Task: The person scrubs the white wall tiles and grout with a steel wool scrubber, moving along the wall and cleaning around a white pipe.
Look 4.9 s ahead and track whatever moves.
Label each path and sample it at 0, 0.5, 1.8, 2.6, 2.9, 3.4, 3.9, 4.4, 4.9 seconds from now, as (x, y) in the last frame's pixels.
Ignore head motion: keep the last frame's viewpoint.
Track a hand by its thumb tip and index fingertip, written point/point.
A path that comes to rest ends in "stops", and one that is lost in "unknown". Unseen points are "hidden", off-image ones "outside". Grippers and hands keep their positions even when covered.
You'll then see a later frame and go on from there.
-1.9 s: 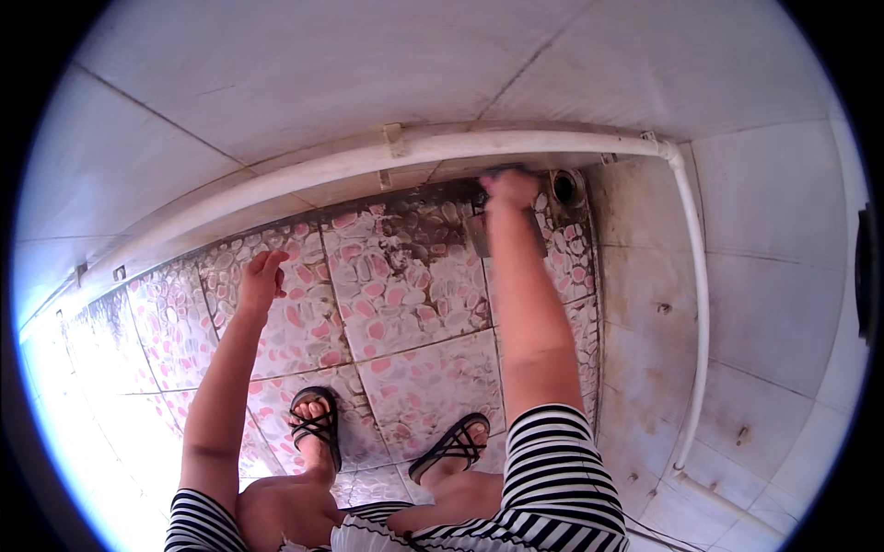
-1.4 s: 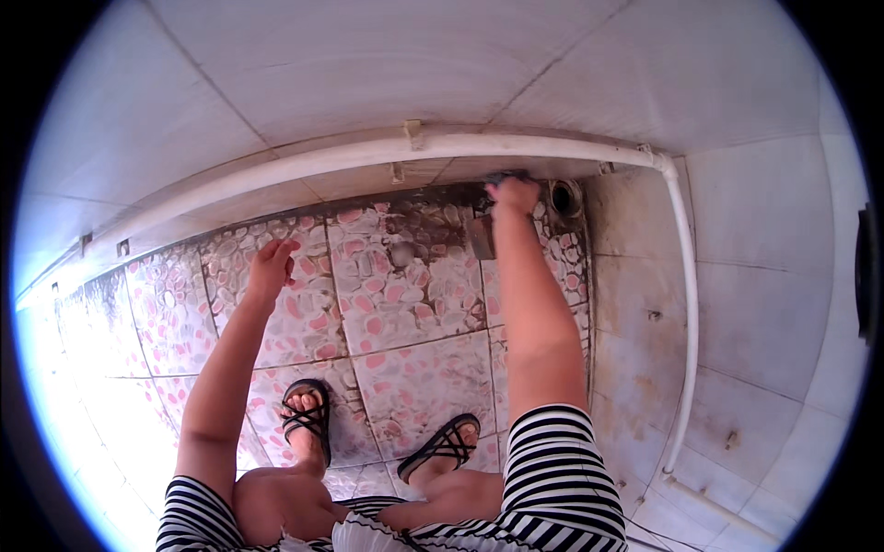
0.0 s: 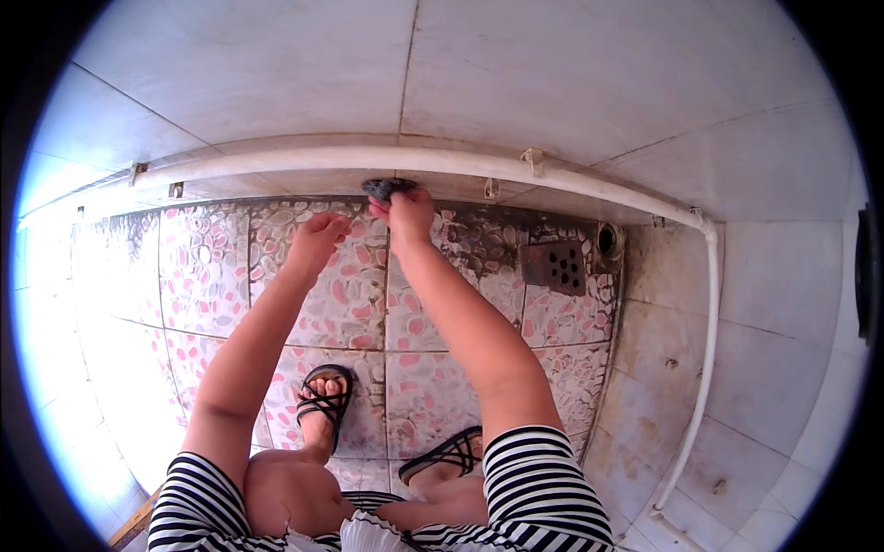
gray steel wool scrubber: (388, 188) (372, 192) (377, 215) (251, 155) (337, 148) (223, 166) (217, 165) (505, 171) (406, 152)
left hand: (352, 211)/(356, 218) (356, 210)/(361, 214) (391, 224)/(382, 209) (253, 153)/(239, 154) (326, 146)/(308, 142) (228, 152)/(217, 155) (217, 152)/(212, 154) (507, 166)/(509, 159) (415, 153)/(410, 146)
right hand: (416, 190)/(419, 182) (431, 188)/(435, 179) (481, 272)/(463, 271) outside (528, 517)/(492, 538) (574, 403)/(562, 409) (546, 389)/(538, 393) (531, 380)/(524, 384) (532, 389)/(525, 392)

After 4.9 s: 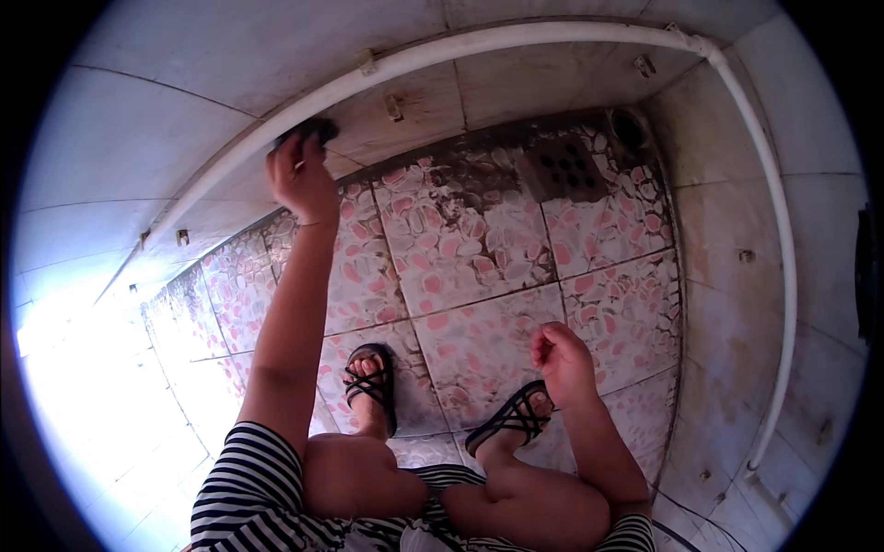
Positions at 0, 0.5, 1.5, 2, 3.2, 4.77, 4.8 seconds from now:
gray steel wool scrubber: (312, 132) (415, 84) (376, 140) (372, 145) (381, 177) (391, 138) (402, 136)
left hand: (322, 130)/(312, 126) (405, 78)/(394, 77) (380, 139)/(377, 139) (372, 148)/(373, 146) (385, 202)/(377, 191) (335, 238)/(333, 226) (331, 237)/(330, 226)
right hand: (552, 325)/(546, 330) (535, 321)/(525, 329) (544, 324)/(534, 332) (534, 320)/(526, 329) (396, 187)/(401, 176) (399, 131)/(415, 129) (412, 126)/(427, 125)

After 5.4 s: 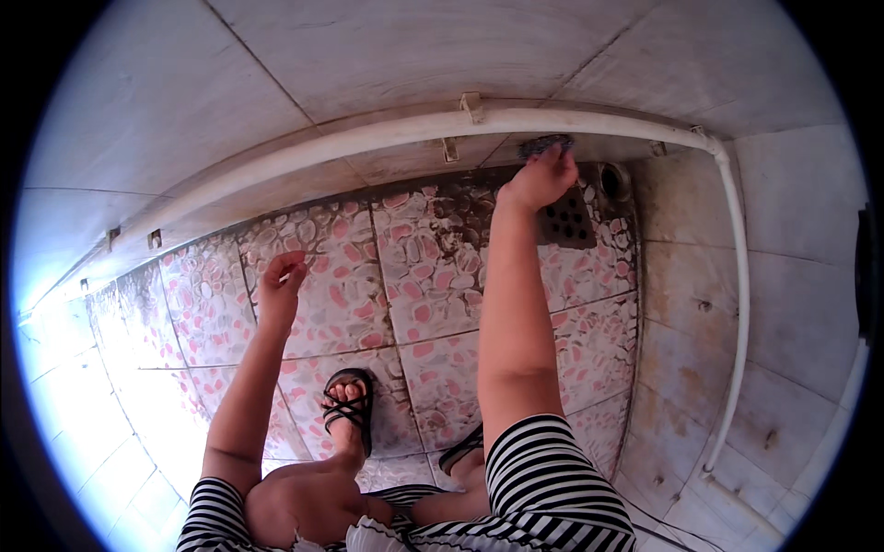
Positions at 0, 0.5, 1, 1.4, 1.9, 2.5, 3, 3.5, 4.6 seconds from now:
gray steel wool scrubber: (546, 146) (530, 157) (501, 168) (340, 192) (330, 177) (333, 175) (346, 194) (243, 217) (195, 235)
left hand: (300, 263)/(300, 252) (288, 266)/(288, 256) (272, 267)/(273, 258) (290, 245)/(290, 235) (309, 176)/(321, 183) (325, 166)/(336, 171) (336, 200)/(341, 206) (231, 217)/(239, 216) (210, 225)/(212, 228)
right hand: (544, 143)/(545, 149) (518, 151)/(527, 156) (480, 168)/(495, 164) (338, 185)/(352, 182) (337, 170)/(351, 171) (355, 154)/(370, 155) (353, 188)/(365, 189) (250, 214)/(266, 211) (522, 348)/(519, 340)

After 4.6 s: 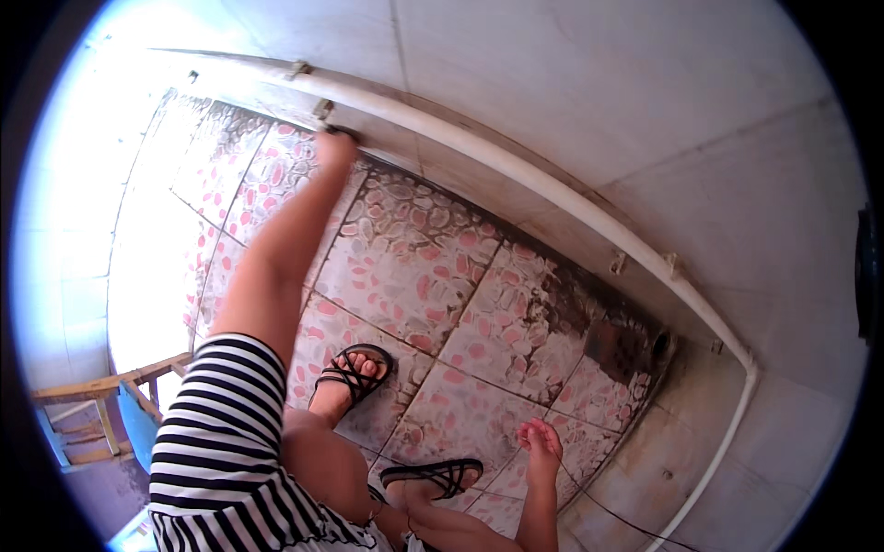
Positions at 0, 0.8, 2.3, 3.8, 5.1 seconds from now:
gray steel wool scrubber: (343, 134) (345, 128) (446, 150) (435, 159) (526, 222)
left hand: (363, 139)/(360, 142) (366, 137)/(362, 130) (438, 156)/(428, 141) (429, 170)/(434, 169) (513, 231)/(520, 231)
right hand: (536, 428)/(537, 420) (536, 439)/(537, 432) (528, 431)/(528, 423) (515, 450)/(514, 442) (502, 440)/(500, 433)

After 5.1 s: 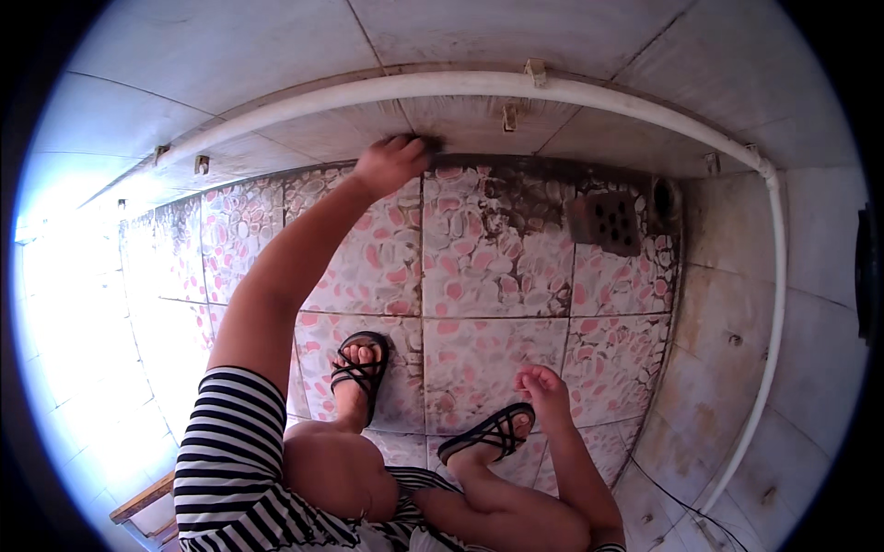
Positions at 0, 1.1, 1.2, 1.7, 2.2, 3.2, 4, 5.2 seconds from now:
gray steel wool scrubber: (421, 145) (224, 199) (188, 200) (206, 150) (196, 154) (205, 212) (593, 522) (481, 518)
left hand: (414, 160)/(420, 156) (219, 202)/(215, 193) (189, 199)/(185, 196) (211, 143)/(205, 146) (196, 156)/(195, 152) (198, 216)/(202, 202) (389, 271)/(399, 265) (423, 272)/(429, 263)
right hand: (526, 373)/(524, 367) (494, 304)/(490, 297) (489, 277)/(485, 268) (468, 288)/(467, 277) (392, 294)/(394, 285) (205, 215)/(219, 196) (591, 522)/(603, 512) (492, 513)/(490, 502)

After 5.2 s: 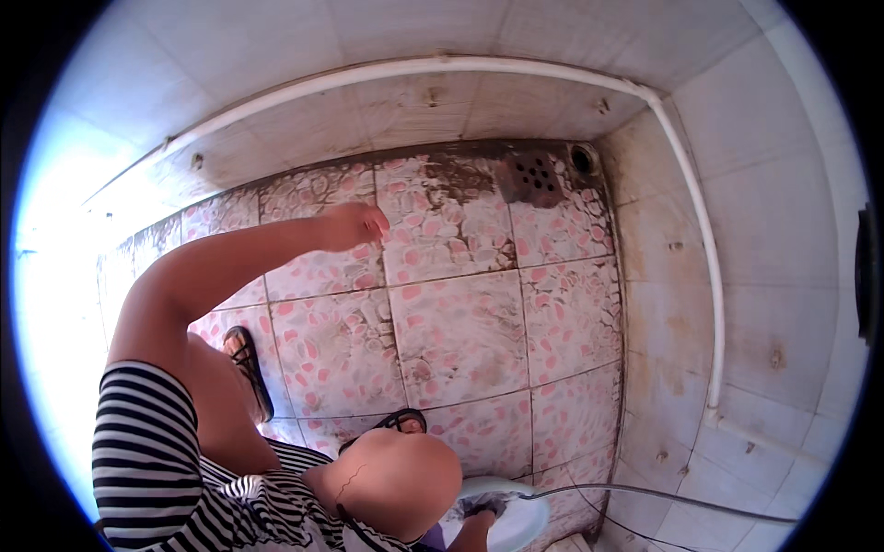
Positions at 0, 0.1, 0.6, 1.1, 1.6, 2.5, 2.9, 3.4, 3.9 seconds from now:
gray steel wool scrubber: (486, 506) (498, 512) (351, 124) (506, 291) (501, 303) (491, 326) (289, 132) (307, 146) (190, 195)
left hand: (367, 230)/(371, 225) (352, 250)/(357, 242) (205, 265)/(211, 260) (174, 436)/(179, 442) (165, 454)/(170, 458) (183, 293)/(189, 289) (193, 266)/(200, 262) (217, 235)/(224, 232) (180, 199)/(188, 195)
right hand: (495, 498)/(490, 489) (513, 510)/(511, 501) (359, 143)/(370, 132) (509, 296)/(511, 289) (495, 493)/(488, 489) (486, 323)/(485, 332) (288, 120)/(295, 121) (308, 132)/(320, 128) (190, 195)/(193, 192)

